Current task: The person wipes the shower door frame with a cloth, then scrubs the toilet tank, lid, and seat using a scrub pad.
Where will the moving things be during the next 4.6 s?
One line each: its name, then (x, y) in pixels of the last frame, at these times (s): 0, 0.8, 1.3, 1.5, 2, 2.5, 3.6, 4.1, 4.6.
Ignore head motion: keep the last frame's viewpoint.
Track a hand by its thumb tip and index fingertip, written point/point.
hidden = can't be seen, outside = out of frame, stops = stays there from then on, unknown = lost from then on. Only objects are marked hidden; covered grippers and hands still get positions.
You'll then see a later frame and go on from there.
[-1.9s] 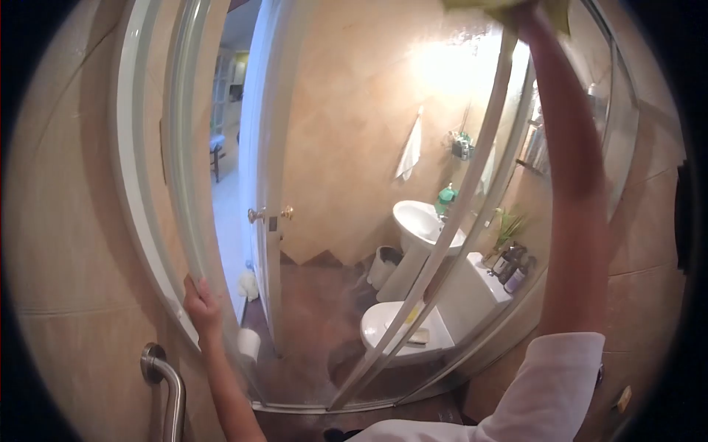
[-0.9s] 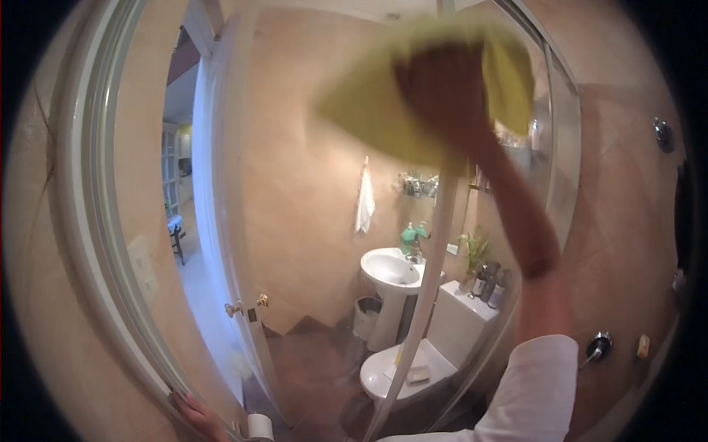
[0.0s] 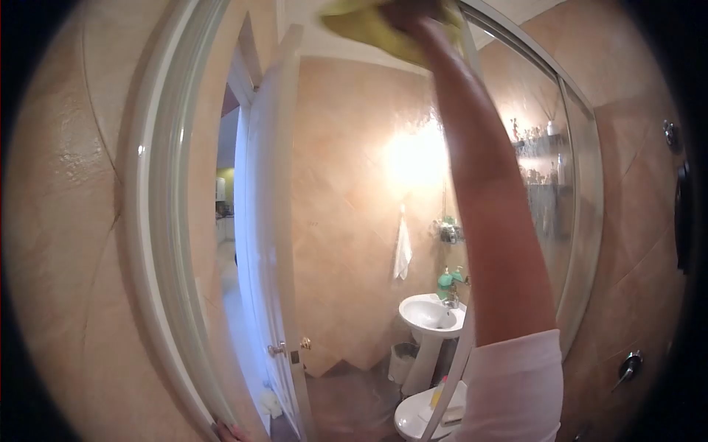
yellow cleaning cloth: (387, 24) (225, 300) (367, 421) (413, 332) outside outside outside outside outside
sliding glass shower door: (315, 232) (333, 333) (344, 361) (343, 369) (348, 401) (351, 407) (349, 425) (345, 428) (345, 432)
left hand: (233, 426)/(221, 419) (238, 431)/(223, 418) (233, 431)/(232, 418) (246, 433)/(245, 420) (244, 433)/(245, 424) (260, 436)/(251, 428) (261, 438)/(245, 431) (252, 439)/(235, 429) (250, 440)/(241, 433)
right hand: (417, 12)/(429, 15) (216, 297)/(214, 278) (377, 404)/(372, 393) (386, 363)/(387, 349) outside outside outside outside outside

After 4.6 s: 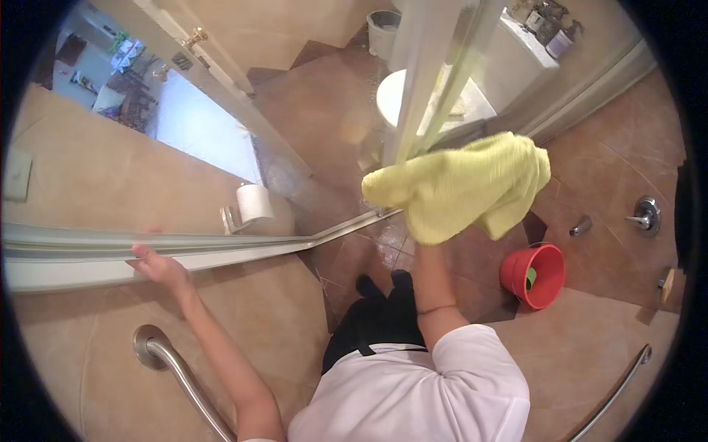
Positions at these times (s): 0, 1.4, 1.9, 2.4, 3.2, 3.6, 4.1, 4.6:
yellow cleaning cloth: (465, 188) (424, 211) (461, 205) (448, 184) (444, 220) (462, 186) (482, 116) (497, 89)
sliding glass shower door: (271, 149) (469, 51) (550, 19) (585, 88) (619, 116) (632, 78) hidden hidden
left hand: (134, 247)/(135, 234) (350, 155)/(306, 123) (426, 128)/(402, 81) (405, 138)/(411, 72) (493, 116)/(503, 63) (530, 106)/(544, 63) (560, 107)/(568, 61) (572, 106)/(583, 70)
right hand: (398, 183)/(393, 174) (409, 197)/(400, 195) (462, 181)/(453, 179) (457, 191)/(450, 187) (459, 207)/(454, 202) (478, 173)/(474, 169) (539, 105)/(536, 106) (575, 114)/(573, 117)

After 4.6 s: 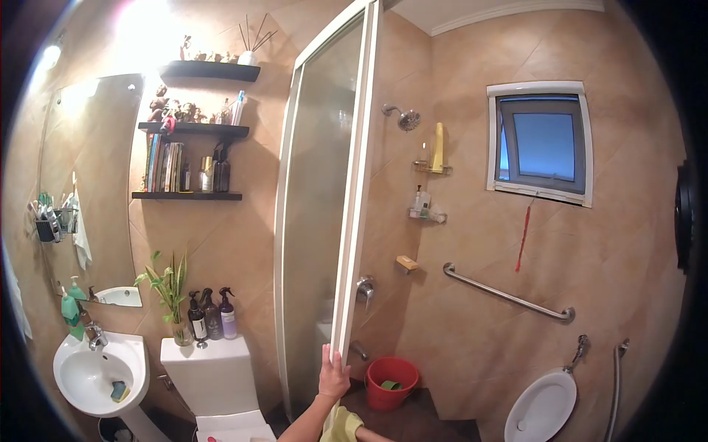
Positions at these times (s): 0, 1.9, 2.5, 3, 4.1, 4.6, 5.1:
yellow cleaning cloth: (341, 424) (411, 22) (380, 287) (357, 232) (152, 433) (161, 378) (117, 408)
sliding glass shower door: (323, 221) (313, 344) stops
left hand: (348, 367)/(338, 352) (342, 358)/(334, 345) outside/(286, 437) outside (148, 423)/(151, 423) (94, 392)/(100, 394) (105, 384)/(110, 384)
right hand: (373, 373)/(365, 372) (379, 21)/(385, 11) (379, 246)/(384, 226) (352, 273)/(359, 254) (155, 420)/(147, 423) (158, 370)/(165, 370) (109, 403)/(111, 399)

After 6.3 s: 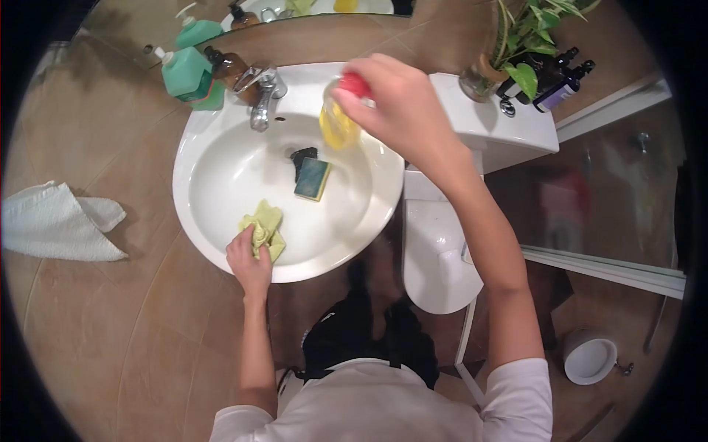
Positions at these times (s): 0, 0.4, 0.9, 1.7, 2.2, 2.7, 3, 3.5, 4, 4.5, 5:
yellow cleaning cloth: (263, 230) (272, 216) stops
yellow dish soap bottle with red cap: (341, 116) (295, 135) (286, 171) (275, 161) stops
tub of beige cleaning paste: (468, 254) (468, 254) (468, 254) (468, 254) (475, 245) (450, 269) (316, 254) (228, 203) (241, 196) (241, 194) (246, 187)
white tub lid with printed label: (449, 268) (449, 268) (449, 268) (445, 271) (460, 296) (467, 286) (439, 199) (296, 208) stops
green and yellow sponge: (313, 179) (313, 179) (313, 179) (313, 179) (313, 179) (313, 179) (313, 179) (323, 182) (323, 220) (335, 188) (335, 188)
black scrub pad: (302, 159) (302, 159) (302, 159) (302, 159) (302, 159) (302, 159) (302, 159) (302, 159) (302, 159) (311, 178) (305, 152)
left hand: (261, 246)/(252, 226) (312, 195)/(290, 175) (308, 229)/(310, 215) (466, 252)/(460, 244) (471, 248)/(465, 243) (447, 277)/(443, 270) (308, 277)/(301, 261) (225, 214)/(222, 219) (240, 209)/(236, 214) (241, 210)/(229, 209) (293, 247)/(286, 231)
right hand: (344, 95)/(355, 82) (276, 109)/(279, 98) (256, 150)/(257, 143) (437, 280)/(464, 269) (468, 301)/(465, 301) (472, 292)/(472, 292) (455, 215)/(451, 208) (311, 183)/(327, 164) (315, 212)/(320, 194) (304, 196)/(313, 193) (317, 172)/(316, 163)

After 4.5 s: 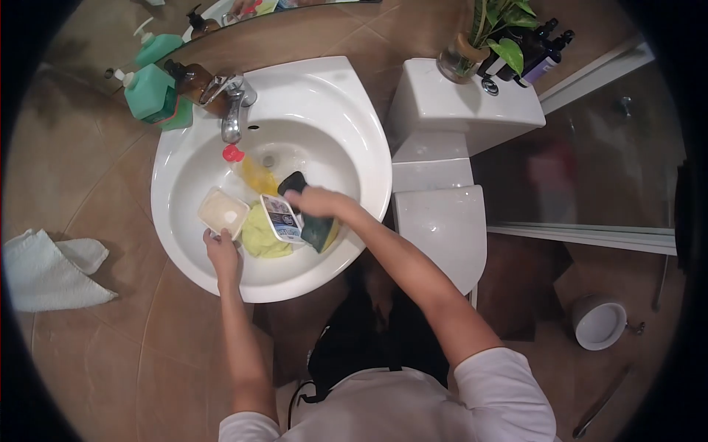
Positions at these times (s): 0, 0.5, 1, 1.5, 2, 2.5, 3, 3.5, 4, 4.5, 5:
black scrub pad: (293, 186) (283, 159) (283, 170) (358, 162) (343, 130) (329, 113) (356, 147) (374, 190) (370, 145) (487, 166) (455, 169)
left hand: (225, 230)/(213, 230) (285, 263)/(275, 247) stops
right hand: (289, 206)/(298, 201) (299, 178)/(297, 169) (291, 173)/(300, 171) (361, 184)/(359, 155) (342, 142)/(337, 119) (334, 129)/(325, 106) (351, 163)/(352, 140) (369, 200)/(369, 173) (366, 156)/(364, 125) (487, 166)/(491, 168) (443, 170)/(454, 164)

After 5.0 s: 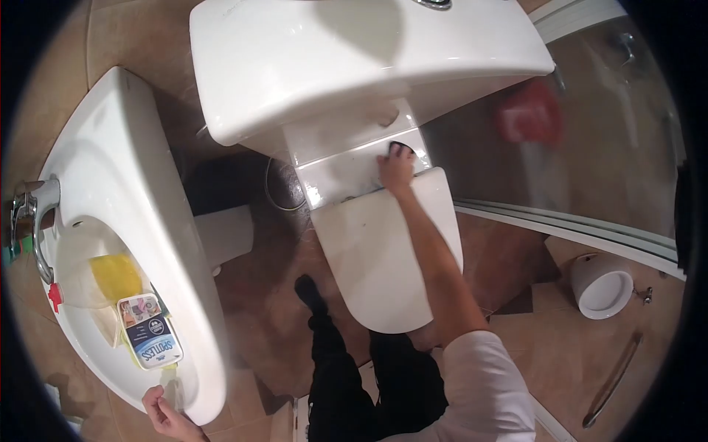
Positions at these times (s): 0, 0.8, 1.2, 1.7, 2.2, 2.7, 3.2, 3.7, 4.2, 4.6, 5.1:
black scrub pad: (399, 150) (392, 151) (394, 176) (406, 166) (363, 191) (381, 188) (408, 182) (377, 194) (362, 221) (366, 198) (393, 183)
left hand: (158, 399)/(159, 391) (161, 399)/(164, 393) (161, 400)/(164, 395) (163, 403)/(164, 397) (162, 404)/(163, 397) (160, 406)/(159, 397) (365, 306)/(327, 284) (377, 260)/(321, 260) stops
right hand: (380, 157)/(395, 145) (385, 166)/(387, 149) (394, 177)/(398, 172) (403, 170)/(405, 159) (358, 200)/(362, 198) (377, 197)/(378, 193) (409, 191)/(403, 182) (376, 210)/(371, 193) (367, 243)/(357, 228) (369, 205)/(362, 194) (396, 194)/(387, 185)

